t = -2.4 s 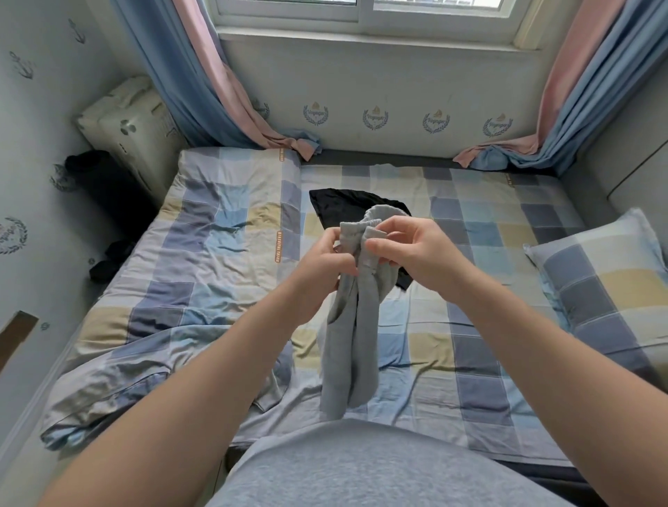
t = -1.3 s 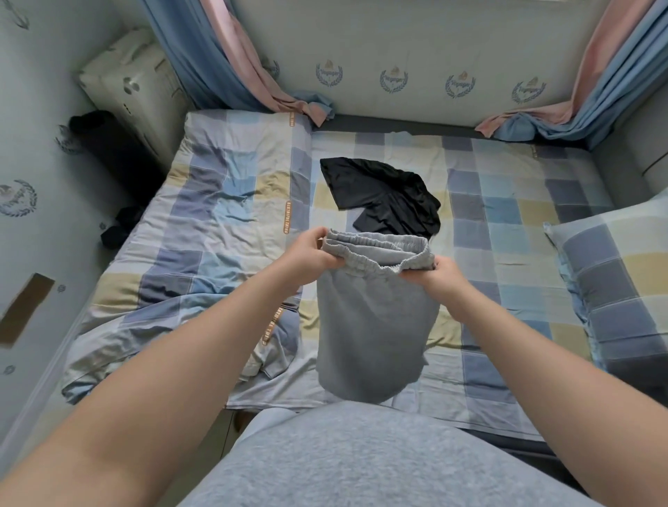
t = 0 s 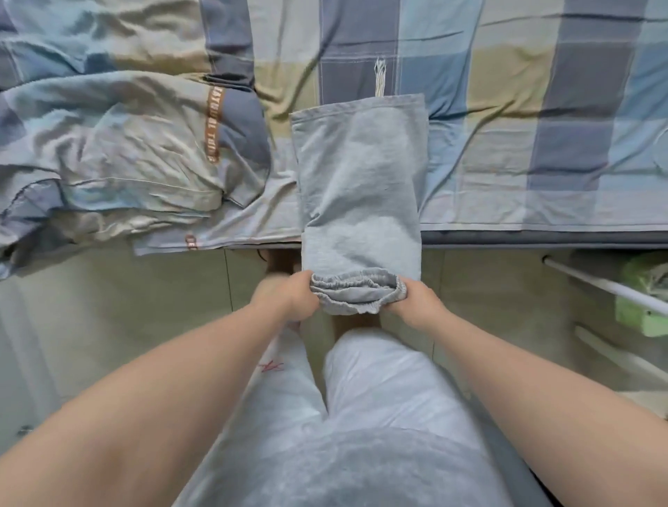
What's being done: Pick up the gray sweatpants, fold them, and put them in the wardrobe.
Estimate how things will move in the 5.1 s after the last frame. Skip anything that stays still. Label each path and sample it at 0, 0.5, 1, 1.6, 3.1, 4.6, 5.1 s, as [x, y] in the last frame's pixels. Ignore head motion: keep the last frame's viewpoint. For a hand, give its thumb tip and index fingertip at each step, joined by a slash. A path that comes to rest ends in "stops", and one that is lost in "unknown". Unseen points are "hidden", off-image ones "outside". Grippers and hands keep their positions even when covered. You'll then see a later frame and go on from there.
gray sweatpants: [360, 204] [361, 170] [359, 164] [335, 257] outside outside outside
left hand: [321, 306]/[318, 294] [322, 142]/[323, 132] [334, 161]/[300, 163] [302, 227]/[282, 225] outside outside outside
right hand: [374, 309]/[376, 288] [387, 140]/[394, 135] [384, 152]/[419, 151] [366, 239]/[373, 245] outside outside outside

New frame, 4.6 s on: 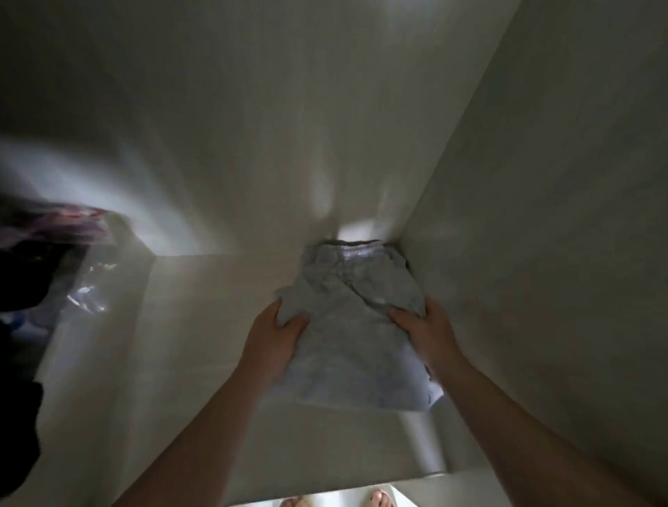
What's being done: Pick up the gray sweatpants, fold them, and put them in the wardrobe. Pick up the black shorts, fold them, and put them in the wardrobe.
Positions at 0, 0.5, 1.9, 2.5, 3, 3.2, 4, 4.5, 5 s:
gray sweatpants: [353, 326] [350, 290] [353, 294] [353, 294] [353, 294] hidden hidden hidden hidden
left hand: [305, 316]/[302, 305] [328, 310]/[319, 286] [340, 490]/[317, 447] outside outside unknown
right hand: [386, 307]/[396, 291] [367, 315]/[369, 289] [366, 444]/[373, 404] outside outside unknown

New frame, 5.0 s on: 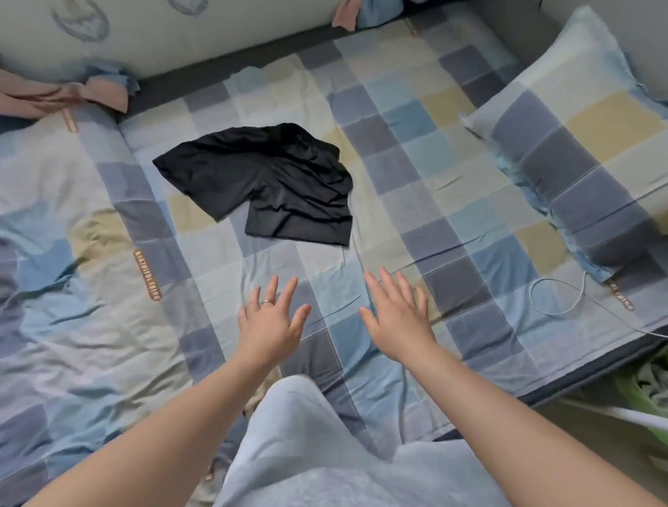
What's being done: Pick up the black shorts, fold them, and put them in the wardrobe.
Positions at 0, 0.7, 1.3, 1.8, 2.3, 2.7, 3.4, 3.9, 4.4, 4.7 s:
black shorts: [269, 180] [280, 181] [286, 211] [316, 302] [393, 387] [368, 368] [153, 498] [254, 397] [267, 389] [328, 429]
left hand: [305, 303]/[292, 277] [284, 255]/[278, 225] [281, 284]/[282, 288] [324, 371]/[325, 390] [364, 413]/[369, 450] outside unknown
right hand: [362, 305]/[369, 270] [325, 244]/[324, 226] [329, 288]/[329, 289] [418, 382]/[406, 385] [559, 417]/[534, 440] unknown

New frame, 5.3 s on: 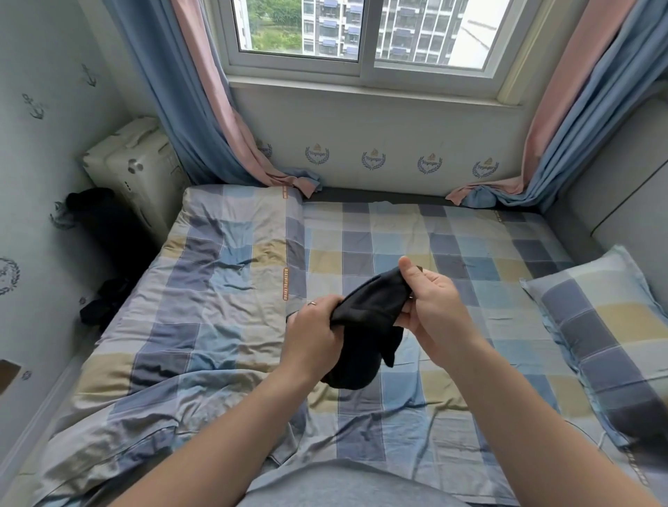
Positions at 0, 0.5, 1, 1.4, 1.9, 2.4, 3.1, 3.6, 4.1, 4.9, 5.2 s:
black shorts: [365, 326] [339, 367] [327, 338] [366, 361] [352, 356] [336, 340] [384, 347] [341, 336] [307, 384] [344, 399] [333, 375]
left hand: [339, 315]/[351, 309] [308, 270]/[328, 273] [305, 259]/[322, 254] [373, 335]/[369, 315] [334, 308]/[348, 315] [314, 270]/[326, 274] [352, 363]/[344, 350] [318, 297]/[321, 305] [331, 319]/[327, 328] [260, 340]/[281, 338] [244, 351]/[263, 349]
right hand: [401, 257]/[384, 279] [402, 282]/[384, 280] [373, 333]/[362, 338] [380, 272]/[372, 282] [392, 265]/[379, 252] [348, 354]/[346, 356] [408, 279]/[384, 287] [419, 312]/[404, 313] [350, 327]/[345, 320] [431, 336]/[413, 334] [428, 342]/[411, 339]

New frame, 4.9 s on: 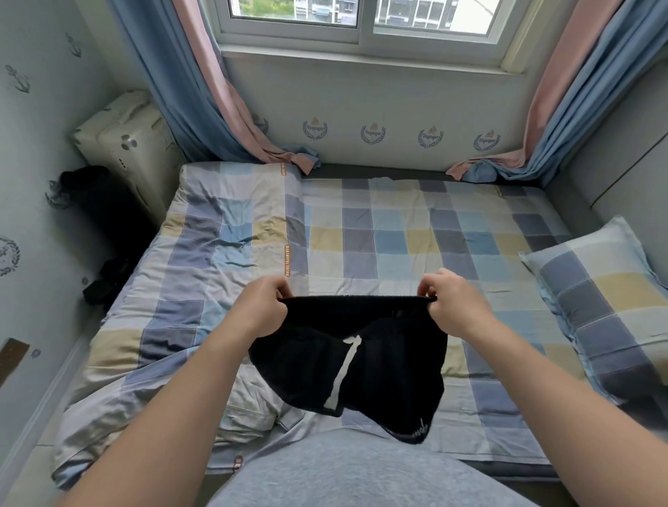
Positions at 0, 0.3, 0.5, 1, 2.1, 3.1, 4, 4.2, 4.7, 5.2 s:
black shorts: [353, 361] [341, 339] [338, 326] [353, 329] [355, 319] [417, 339] [415, 381] [410, 408] [413, 416] [407, 415]
left hand: [269, 307]/[290, 304] [254, 318]/[272, 316] [253, 316]/[264, 317] [281, 281]/[286, 284] [373, 317]/[359, 264] [380, 308]/[390, 297] [387, 432]/[397, 426] [382, 490]/[394, 487] [382, 454]/[389, 450] [382, 418]/[356, 412]
right hand: [436, 301]/[419, 299] [433, 307]/[416, 304] [412, 296]/[411, 287] [425, 278]/[423, 277] [363, 279]/[361, 288] [429, 300]/[428, 287] [446, 439]/[436, 421] [444, 495]/[437, 483] [433, 450]/[437, 449] [430, 398]/[443, 393]

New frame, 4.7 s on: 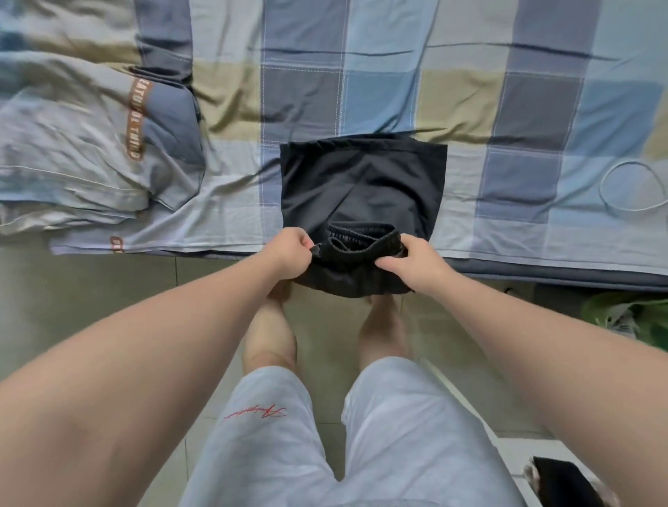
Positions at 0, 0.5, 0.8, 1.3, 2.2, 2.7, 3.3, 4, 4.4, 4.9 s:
black shorts: [360, 209] [359, 202] [359, 201] [347, 276] outside hidden outside outside outside outside
left hand: [301, 257]/[310, 255] [315, 205]/[280, 191] [325, 200]/[295, 198] [307, 249]/[286, 244] outside unknown
right hand: [377, 260]/[385, 257] [403, 179]/[431, 169] [394, 195]/[425, 190] [385, 250]/[395, 246] outside unknown

